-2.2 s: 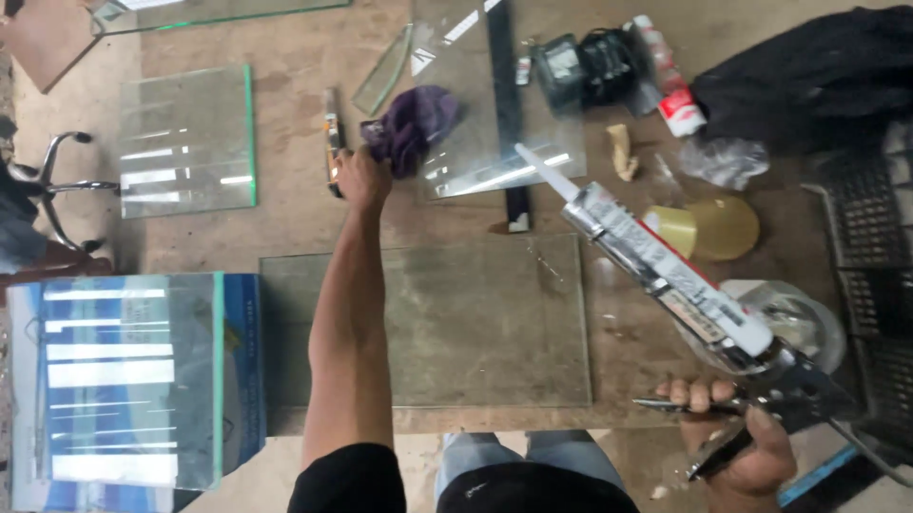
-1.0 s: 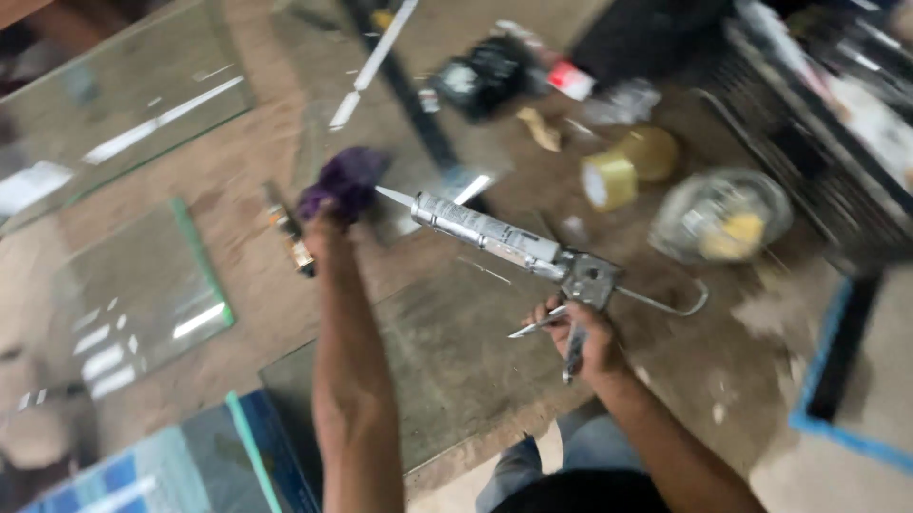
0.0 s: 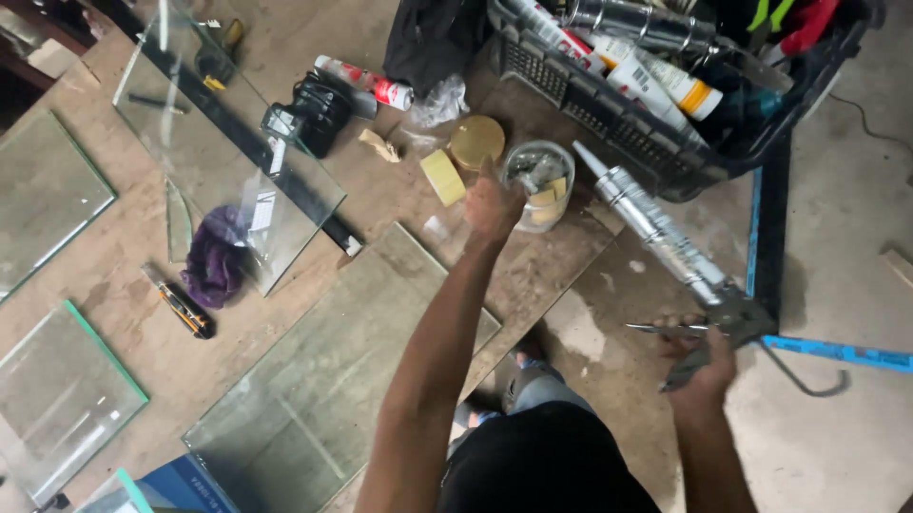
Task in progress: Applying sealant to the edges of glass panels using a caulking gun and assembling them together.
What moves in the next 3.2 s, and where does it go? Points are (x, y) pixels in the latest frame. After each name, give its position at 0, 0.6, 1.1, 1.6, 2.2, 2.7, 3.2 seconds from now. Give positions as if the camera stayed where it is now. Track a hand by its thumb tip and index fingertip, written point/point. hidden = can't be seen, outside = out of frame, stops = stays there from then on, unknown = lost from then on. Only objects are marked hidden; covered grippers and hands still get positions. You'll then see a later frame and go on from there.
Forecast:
metal caulking gun with sealant tube: (673, 251) (578, 161) (546, 155) (572, 192) hidden hidden hidden
thick green-edged glass panel: (114, 496) (114, 496) (114, 496) (114, 496) (114, 496) outside outside
clear plastic jar with small items: (538, 185) (504, 204) (524, 170) (524, 170) (524, 170) hidden hidden
left hand: (518, 182)/(485, 153) (478, 193)/(467, 166) (487, 323)/(479, 299) unknown
right hand: (711, 326)/(691, 317) (613, 206)/(595, 211) (601, 195)/(595, 231) (625, 308)/(643, 335) (235, 499)/(273, 501) outside outside

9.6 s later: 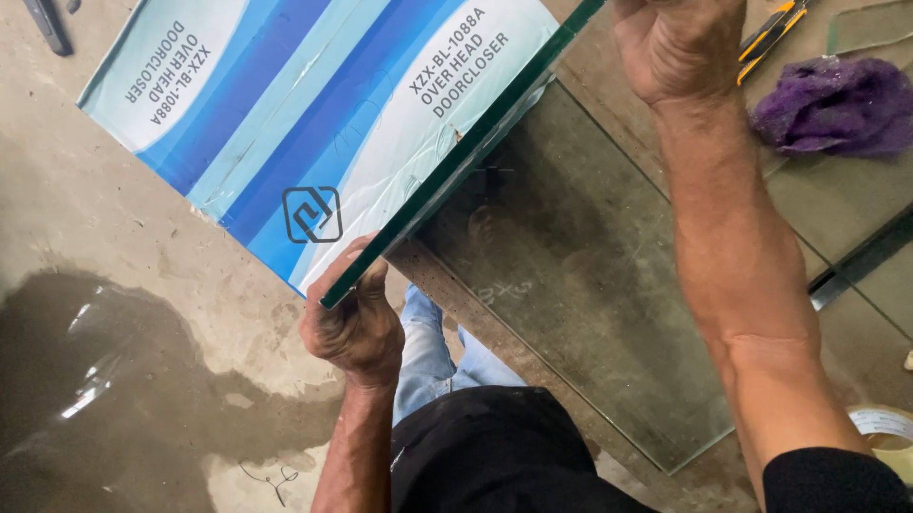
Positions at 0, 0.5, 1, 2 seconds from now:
thick green-edged glass panel: (464, 154) (462, 152) (456, 166) (457, 175)
left hand: (380, 257)/(362, 252) (380, 256)/(360, 252) (380, 260)/(353, 255) (398, 232)/(368, 213)

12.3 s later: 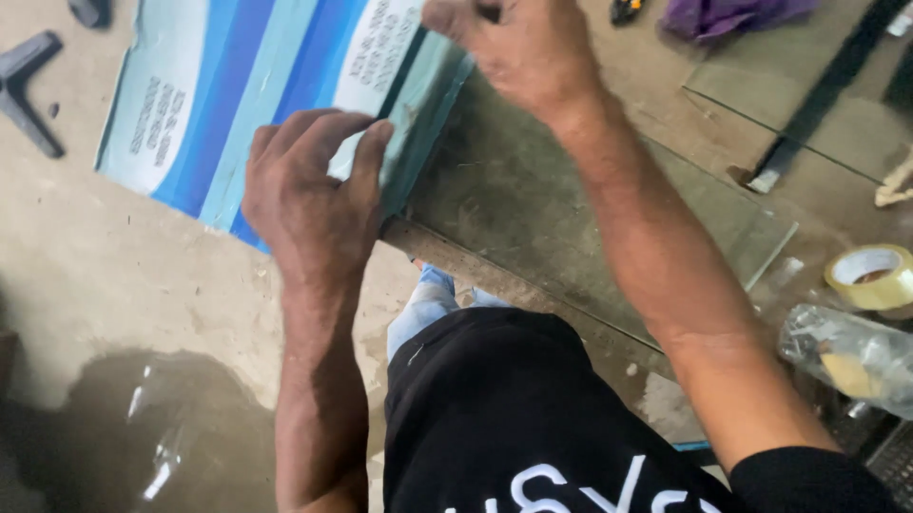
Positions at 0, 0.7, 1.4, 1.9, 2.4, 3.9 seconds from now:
thick green-edged glass panel: (407, 121) (445, 63) (429, 69) (435, 65) (449, 62) (438, 66)
left hand: (385, 120)/(372, 123) (382, 136)/(367, 116) (369, 134)/(351, 119) (370, 135)/(358, 115) (390, 133)/(371, 122) (387, 124)/(367, 126)
right hand: (424, 8)/(455, 4) (689, 61)/outside (621, 55)/(673, 17) (611, 78)/(653, 39) (588, 77)/(588, 42) (535, 66)/(537, 21)

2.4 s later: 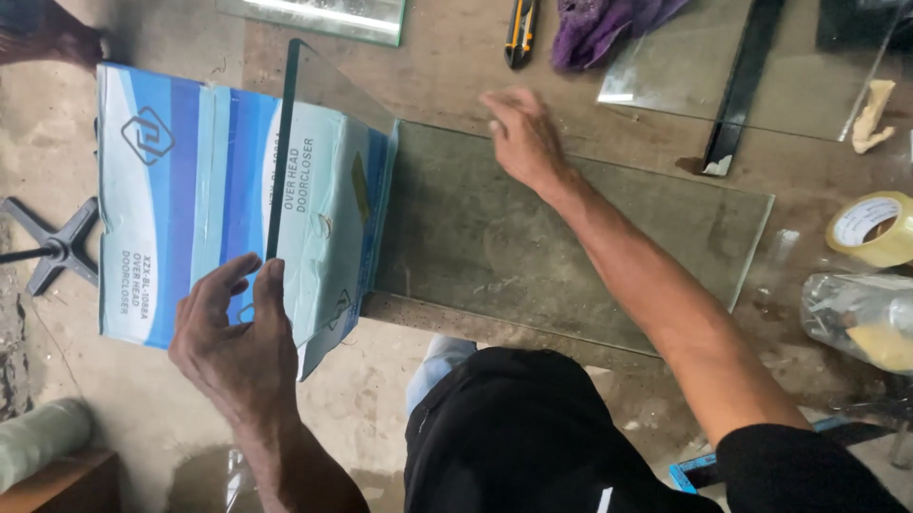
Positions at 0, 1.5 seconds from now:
thick green-edged glass panel: (314, 185) (294, 199)
right hand: (495, 123)/(482, 94) (438, 133)/(424, 96)

